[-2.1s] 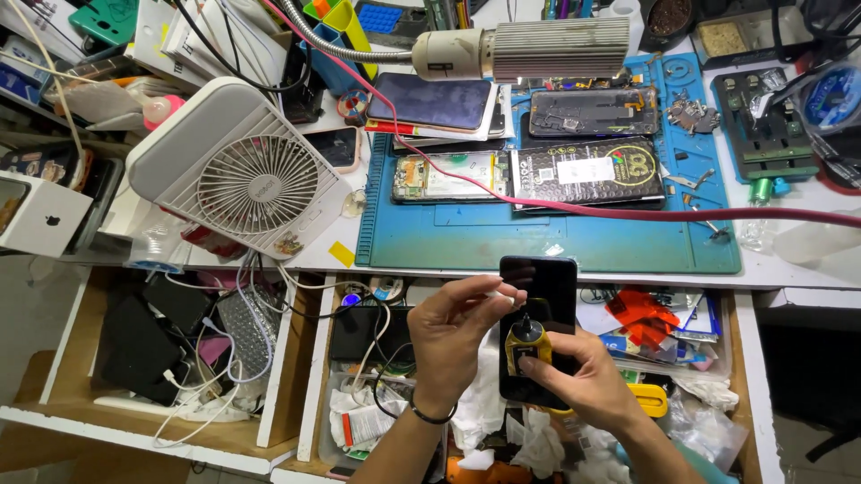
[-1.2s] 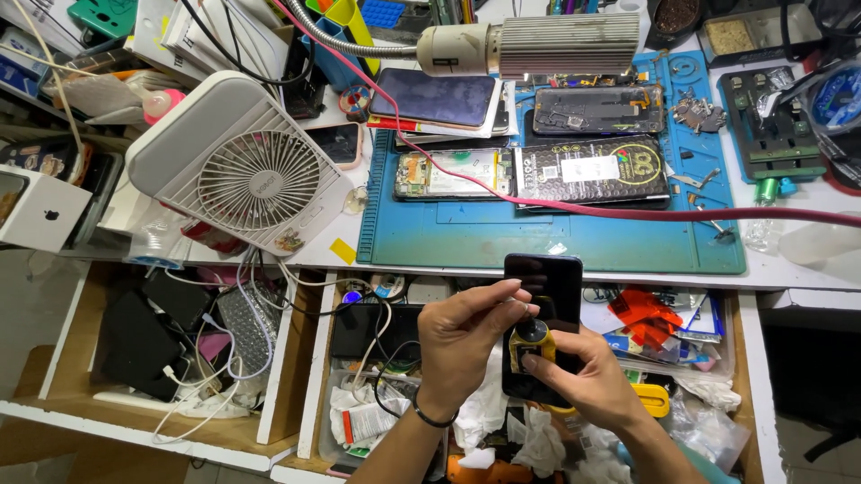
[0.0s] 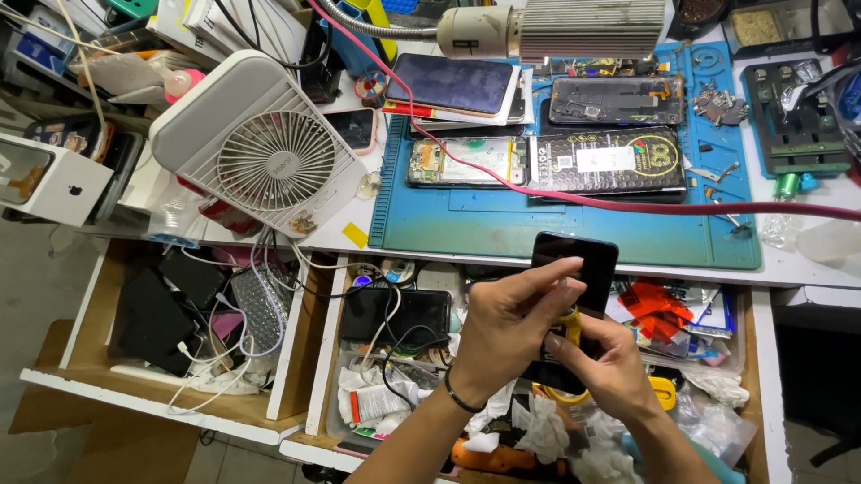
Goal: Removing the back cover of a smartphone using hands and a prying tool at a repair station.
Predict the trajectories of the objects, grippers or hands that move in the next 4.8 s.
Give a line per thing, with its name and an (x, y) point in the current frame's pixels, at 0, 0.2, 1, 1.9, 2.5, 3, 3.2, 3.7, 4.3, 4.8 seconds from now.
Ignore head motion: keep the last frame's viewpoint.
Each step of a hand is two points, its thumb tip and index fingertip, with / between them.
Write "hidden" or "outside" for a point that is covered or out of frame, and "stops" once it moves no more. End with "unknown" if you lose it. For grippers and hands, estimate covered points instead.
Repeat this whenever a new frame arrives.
yellow T-7000 glue tube: (564, 331) (570, 330) (439, 236) (412, 223) stops
left hand: (573, 293)/(578, 262) (590, 310)/(575, 289) (430, 222)/(408, 182) (202, 185)/(205, 196) (210, 194)/(206, 198) (219, 201)/(217, 203) (220, 200)/(221, 204) (205, 212)/(217, 212) (213, 197)/(198, 207) (219, 204)/(213, 198)
right hand: (549, 339)/(537, 327) (552, 343)/(544, 339) (557, 334)/(579, 261) (563, 329)/(590, 253) stops

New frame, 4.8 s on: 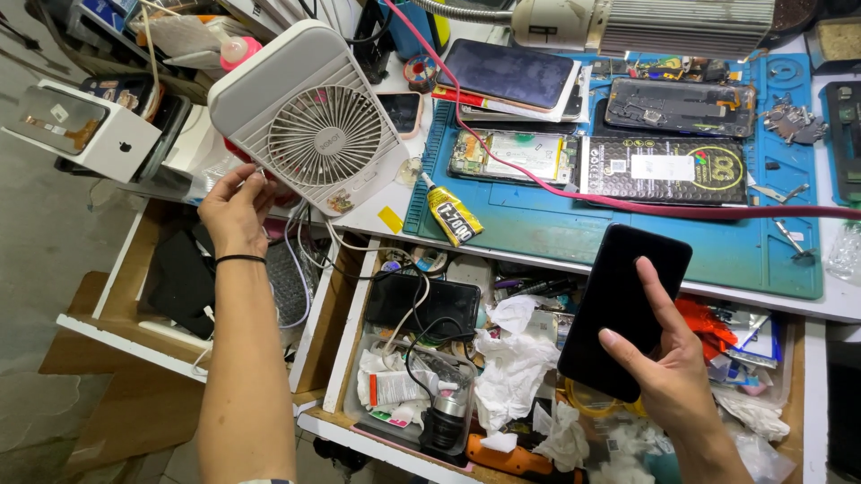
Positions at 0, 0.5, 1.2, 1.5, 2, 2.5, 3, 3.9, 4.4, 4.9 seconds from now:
black smartphone: (624, 312) (624, 313) (573, 351) (574, 353) (570, 359) (566, 364) (564, 364) (563, 362) (568, 353) (576, 352)
left hand: (261, 176)/(256, 170) (266, 190)/(257, 159) (516, 287)/(484, 224) (530, 297)/(503, 241) (525, 296)/(516, 278) (513, 299)/(498, 262) (507, 293)/(501, 271) (536, 277)/(529, 301) (535, 266)/(531, 278) (545, 279)/(539, 287)
right hand: (605, 336)/(641, 262) (604, 337)/(641, 263) (566, 387)/(567, 314) (568, 392)/(564, 318) (566, 399)/(559, 325) (565, 402)/(556, 329) (563, 401)/(554, 325) (561, 403)/(553, 332) (564, 391)/(559, 319) (570, 387)/(571, 313)

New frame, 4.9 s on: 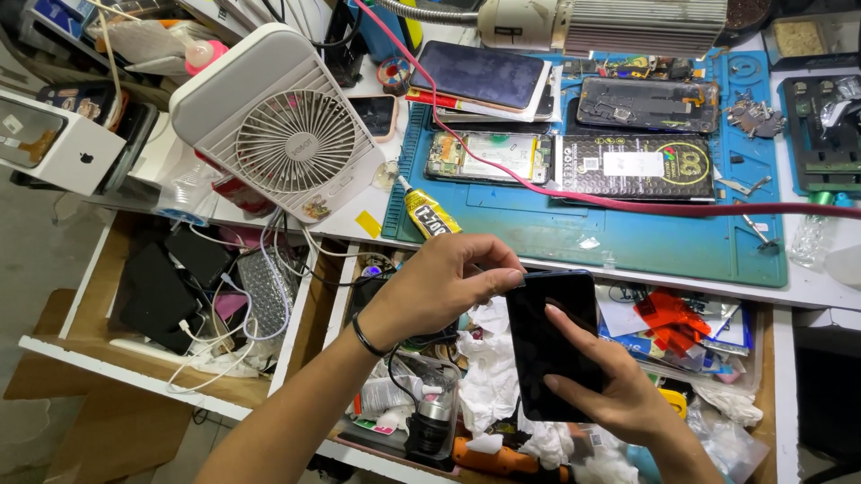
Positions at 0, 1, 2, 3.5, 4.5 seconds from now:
black smartphone: (556, 347) (556, 347) (555, 350) (544, 359) (545, 363)
left hand: (520, 276)/(515, 283) (525, 283)/(518, 286) (526, 283)/(518, 293) (508, 310)/(506, 314) (519, 306)/(579, 285)
right hand: (550, 382)/(549, 308) (550, 384)/(546, 310) (551, 389)/(549, 322) (544, 391)/(533, 352) (541, 403)/(542, 349)

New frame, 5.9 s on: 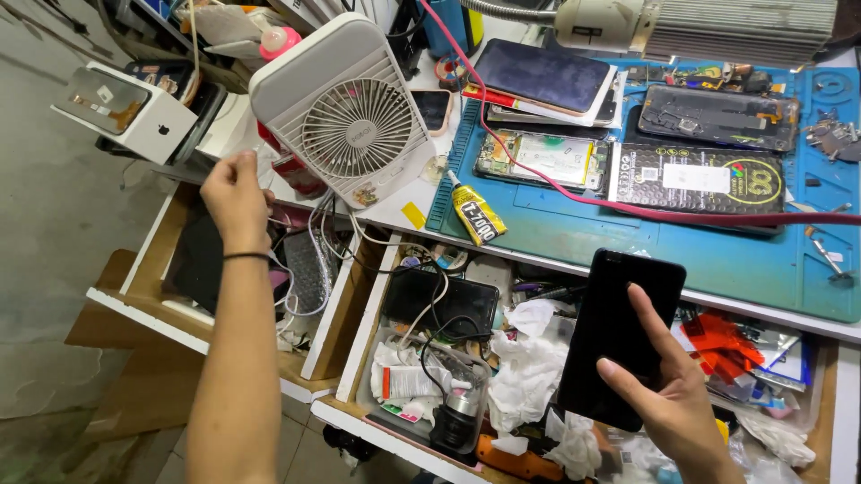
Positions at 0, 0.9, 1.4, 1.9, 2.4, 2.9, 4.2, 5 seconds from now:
black smartphone: (620, 339) (616, 341) (619, 340) (618, 341) (611, 346) (573, 366) (570, 369) (559, 383)
left hand: (246, 154)/(258, 163) (289, 157)/(286, 156) (285, 174)/(299, 181) (292, 161)/(290, 155) (299, 172)/(288, 147) (558, 315)/(537, 260) (583, 315)/(565, 262) (576, 302)/(558, 321)
right hand: (605, 367)/(633, 289) (601, 366)/(630, 289) (603, 367)/(631, 290) (603, 367)/(631, 290) (596, 372)/(621, 294) (561, 400)/(559, 328) (569, 404)/(556, 342) (563, 414)/(544, 354)

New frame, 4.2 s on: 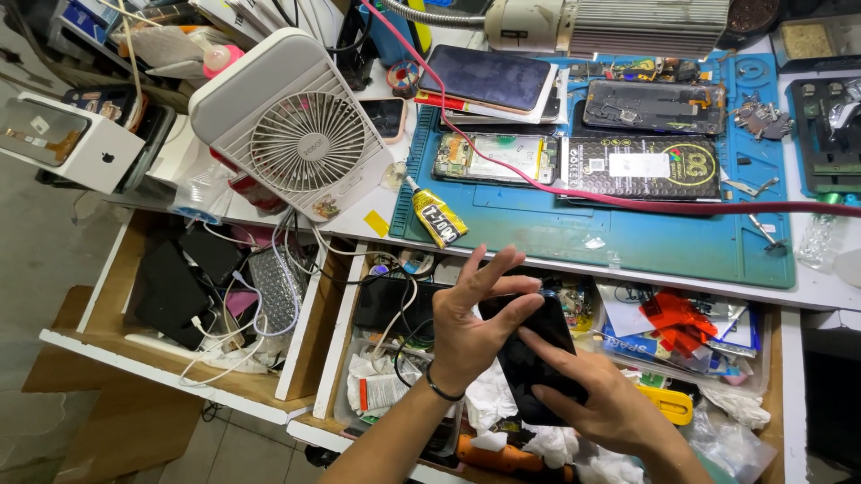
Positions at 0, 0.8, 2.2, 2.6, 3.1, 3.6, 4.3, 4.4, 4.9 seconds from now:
black smartphone: (535, 356) (527, 372) (537, 359) (542, 353) (539, 353) (538, 354) (538, 355) (537, 355) (535, 363)
left hand: (537, 302)/(512, 252) (527, 290)/(515, 310) (531, 302)/(532, 293) (534, 281)/(531, 283) (545, 284)/(537, 291) (543, 284)/(538, 287) (547, 293)/(540, 289) (548, 294)/(541, 292) (541, 292)/(537, 299)
right hand: (538, 391)/(520, 332) (533, 401)/(510, 345) (535, 393)/(520, 324) (540, 386)/(527, 313) (540, 389)/(525, 319) (540, 391)/(524, 320) (540, 390)/(524, 323) (539, 391)/(523, 325) (539, 396)/(521, 336)

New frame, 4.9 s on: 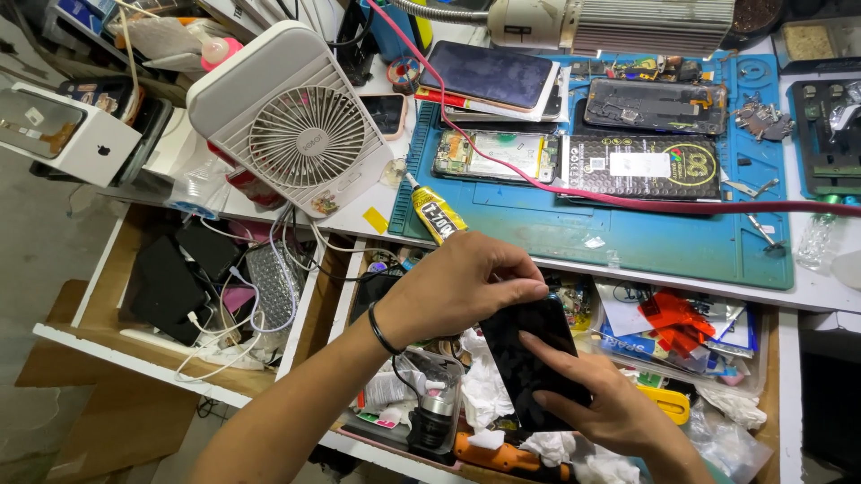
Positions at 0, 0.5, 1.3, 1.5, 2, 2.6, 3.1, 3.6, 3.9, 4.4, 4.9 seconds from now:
black smartphone: (535, 363) (529, 367) (524, 372) (521, 373) (514, 378) (505, 388) (538, 365) (538, 365) (540, 365) (547, 361) (546, 358)
left hand: (544, 292)/(540, 299) (537, 298)/(533, 305) (531, 314)/(530, 317) (528, 316)/(528, 318) (520, 326)/(518, 328) (518, 347)/(562, 340) (549, 277)/(557, 269) (558, 300)/(575, 279) (558, 311)/(576, 273) (563, 308)/(597, 249) (569, 297)/(606, 237)
right hand: (540, 396)/(522, 336) (541, 399)/(518, 350) (536, 403)/(508, 362) (534, 403)/(506, 362) (531, 408)/(499, 372) (524, 419)/(491, 395) (540, 403)/(528, 332) (534, 401)/(521, 335) (534, 399)/(523, 331) (541, 392)/(532, 324) (541, 390)/(531, 321)

